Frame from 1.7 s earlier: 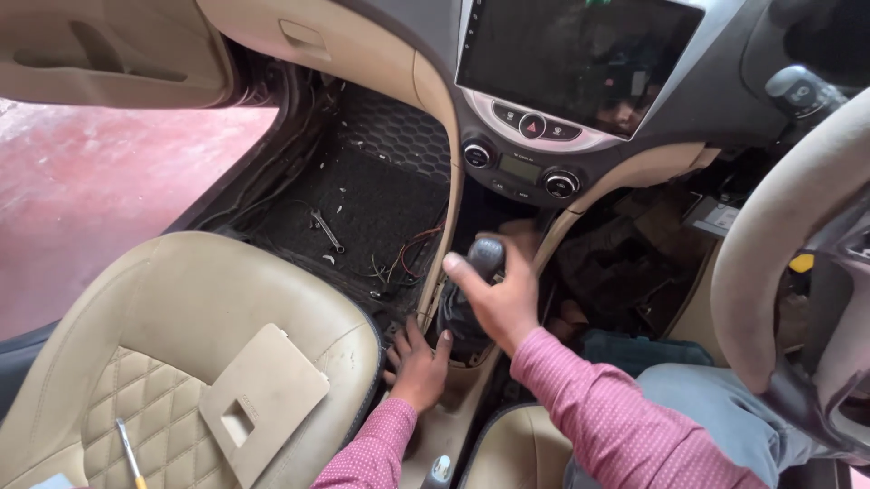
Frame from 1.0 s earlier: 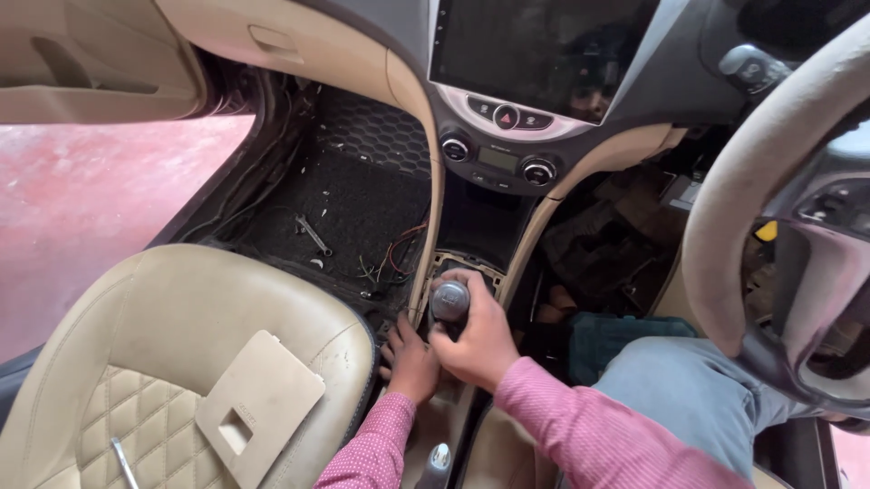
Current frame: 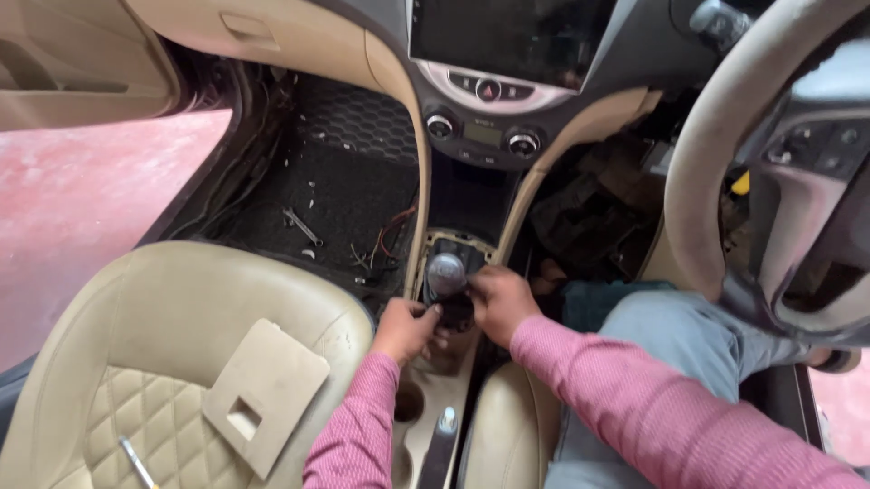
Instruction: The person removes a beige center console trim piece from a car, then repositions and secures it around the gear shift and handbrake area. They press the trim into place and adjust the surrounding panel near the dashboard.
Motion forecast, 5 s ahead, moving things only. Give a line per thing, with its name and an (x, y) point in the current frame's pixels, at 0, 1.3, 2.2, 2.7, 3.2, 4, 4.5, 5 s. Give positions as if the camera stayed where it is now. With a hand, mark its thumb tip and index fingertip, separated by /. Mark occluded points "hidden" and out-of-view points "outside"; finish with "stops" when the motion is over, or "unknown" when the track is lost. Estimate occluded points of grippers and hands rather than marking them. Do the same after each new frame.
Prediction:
beige center console trim with cup holders: (431, 394) (431, 389) (423, 380) (425, 374) (427, 385) (423, 378) stops
left hand: (440, 307)/(442, 325) (440, 262)/(431, 257) (435, 261)/(428, 242) (439, 265)/(439, 242) (442, 264)/(435, 244) (443, 265)/(439, 252) (431, 258)/(437, 249) (441, 261)/(431, 254)
right hand: (474, 293)/(468, 282) (472, 241)/(469, 235) (482, 235)/(485, 231) (479, 242)/(484, 235) (481, 245)/(487, 239) (475, 255)/(472, 247) (465, 250)/(462, 246) (473, 250)/(474, 243)

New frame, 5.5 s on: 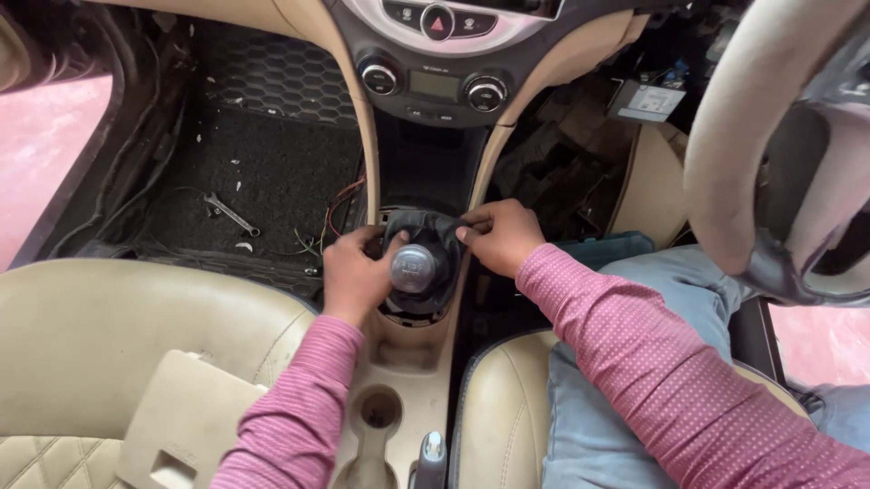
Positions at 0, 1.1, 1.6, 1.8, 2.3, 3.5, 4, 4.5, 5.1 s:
black leather gear shift boot: (423, 281) (410, 284) (414, 298) (420, 288) (423, 280) stops
beige center console trim with cup holders: (400, 398) (398, 373) (396, 370) (396, 370) (401, 381) (411, 385) (407, 380) (401, 376) (393, 373)
left hand: (404, 235)/(384, 230) (388, 206)/(364, 220) (390, 222)/(398, 233) (390, 226)/(395, 244) (397, 198)/(366, 209) (419, 208)/(397, 187) (420, 200)/(378, 168) (417, 198)/(372, 171) (411, 186)/(369, 156)
right hand: (459, 234)/(462, 223) (425, 220)/(450, 221) (441, 223)/(443, 243) (456, 204)/(504, 189) (444, 213)/(467, 216) (451, 219)/(476, 212) (461, 164)/(489, 155) (476, 150)/(495, 158) (461, 141)/(494, 135)

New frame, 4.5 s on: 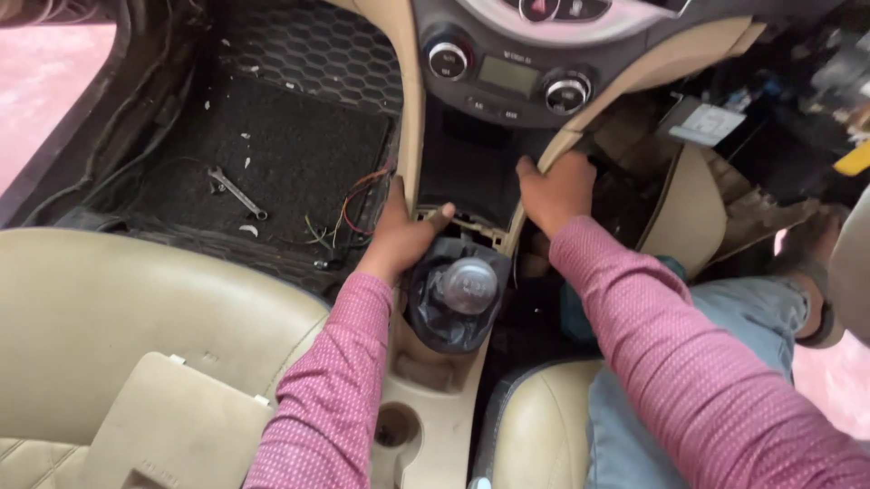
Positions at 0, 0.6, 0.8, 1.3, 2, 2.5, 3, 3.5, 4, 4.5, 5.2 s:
beige center console trim with cup holders: (423, 416) (418, 416) (416, 418) (411, 419) (414, 416) (421, 419) (417, 420) (419, 437) (424, 436) (422, 405) (426, 411)
left hand: (452, 208)/(400, 170) (448, 195)/(400, 154) (443, 191)/(395, 153) (430, 171)/(398, 159) (418, 167)/(396, 164) (449, 199)/(397, 151) (461, 205)/(397, 141) (454, 184)/(407, 140) (468, 178)/(471, 171) (495, 184)/(513, 158) (521, 210)/(511, 139)
right hand: (523, 161)/(542, 172) (511, 150)/(547, 147) (520, 152)/(546, 159) (518, 189)/(541, 185) (476, 161)/(481, 148) (490, 177)/(491, 151) (500, 192)/(501, 169) (517, 178)/(542, 166) (523, 159)/(536, 175) (511, 159)/(522, 178) (514, 138)/(550, 122)

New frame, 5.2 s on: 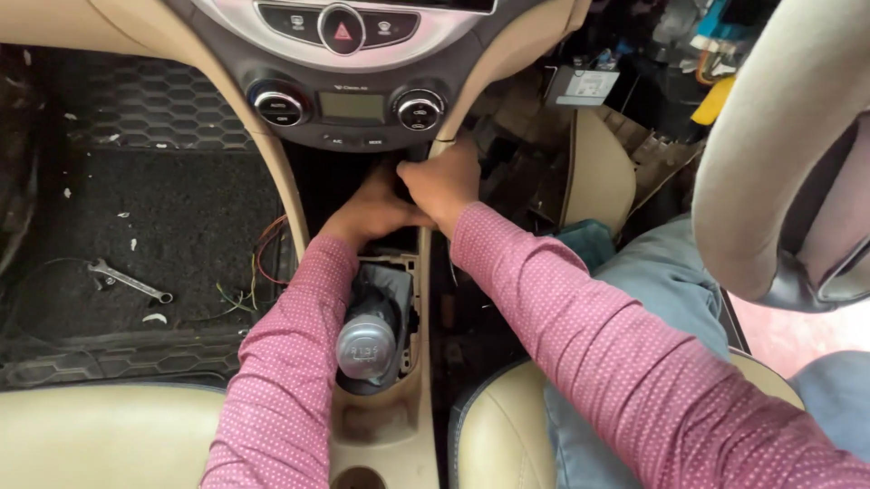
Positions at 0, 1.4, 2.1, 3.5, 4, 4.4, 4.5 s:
beige center console trim with cup holders: (382, 470) (385, 432) (384, 464) outside outside stops
left hand: (436, 227)/(410, 155) (440, 226)/(412, 152) (443, 226)/(422, 152) outside outside outside unknown
right hand: (404, 160)/(437, 134) (400, 151)/(437, 140) (416, 150)/(454, 147) (425, 166)/(460, 139) unknown

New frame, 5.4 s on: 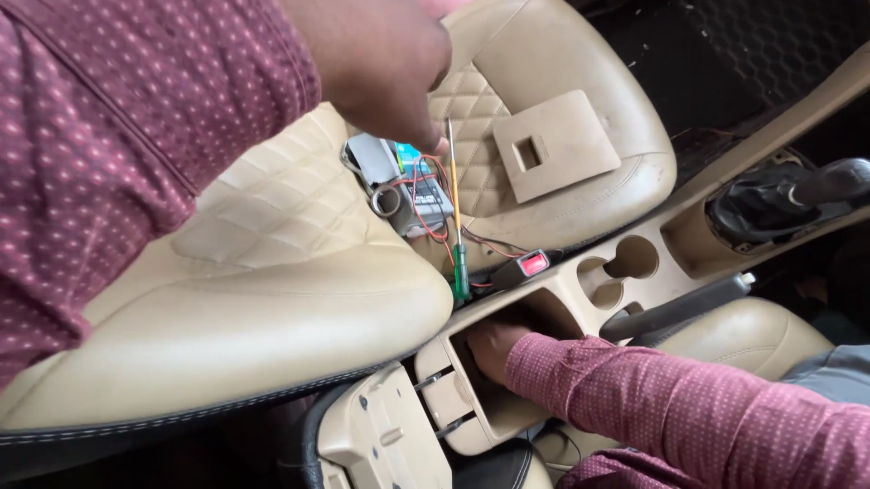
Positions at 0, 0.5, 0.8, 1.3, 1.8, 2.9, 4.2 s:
beige center console trim with cup holders: (643, 270) (643, 270) (643, 270) (645, 272) (648, 275) (645, 276) (649, 290)
left hand: (436, 147)/(398, 92) (431, 177)/(387, 126) (434, 179)/(393, 127) (460, 234)/(432, 193) (522, 318)/(518, 304) (535, 315)/(546, 296) (639, 339)/(613, 333)
right hand: (483, 353)/(480, 348) (495, 361)/(493, 357) (551, 403)/(551, 388) (558, 398)/(548, 376) (575, 420)/(554, 386) (585, 401)/(567, 376) (620, 398)/(624, 375)

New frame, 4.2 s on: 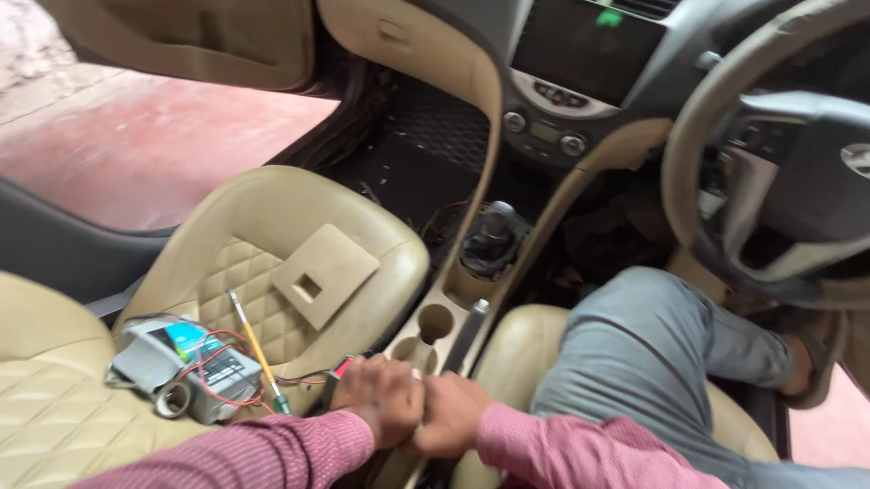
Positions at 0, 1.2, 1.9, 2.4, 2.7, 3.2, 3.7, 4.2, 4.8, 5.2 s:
beige center console trim with cup holders: (440, 330) (431, 322) (404, 329) (396, 326) (401, 333) (395, 335) (386, 337) (381, 335) (401, 332) (399, 333)
left hand: (416, 381)/(403, 386) outside/(275, 436) (332, 418)/(321, 420) (336, 423)/(331, 410) (335, 426)/(329, 412) (331, 426)/(331, 412) (331, 432)/(336, 405) (331, 424)/(338, 399) (372, 408)/(344, 403) (370, 408)/(346, 403)
right hand: (419, 437)/(422, 415) (411, 439)/(412, 411) (400, 444)/(409, 417) (400, 442)/(398, 410) (407, 442)/(411, 410) outside (324, 463)/(322, 460) (357, 479)/(355, 473) outside outside/(385, 487)

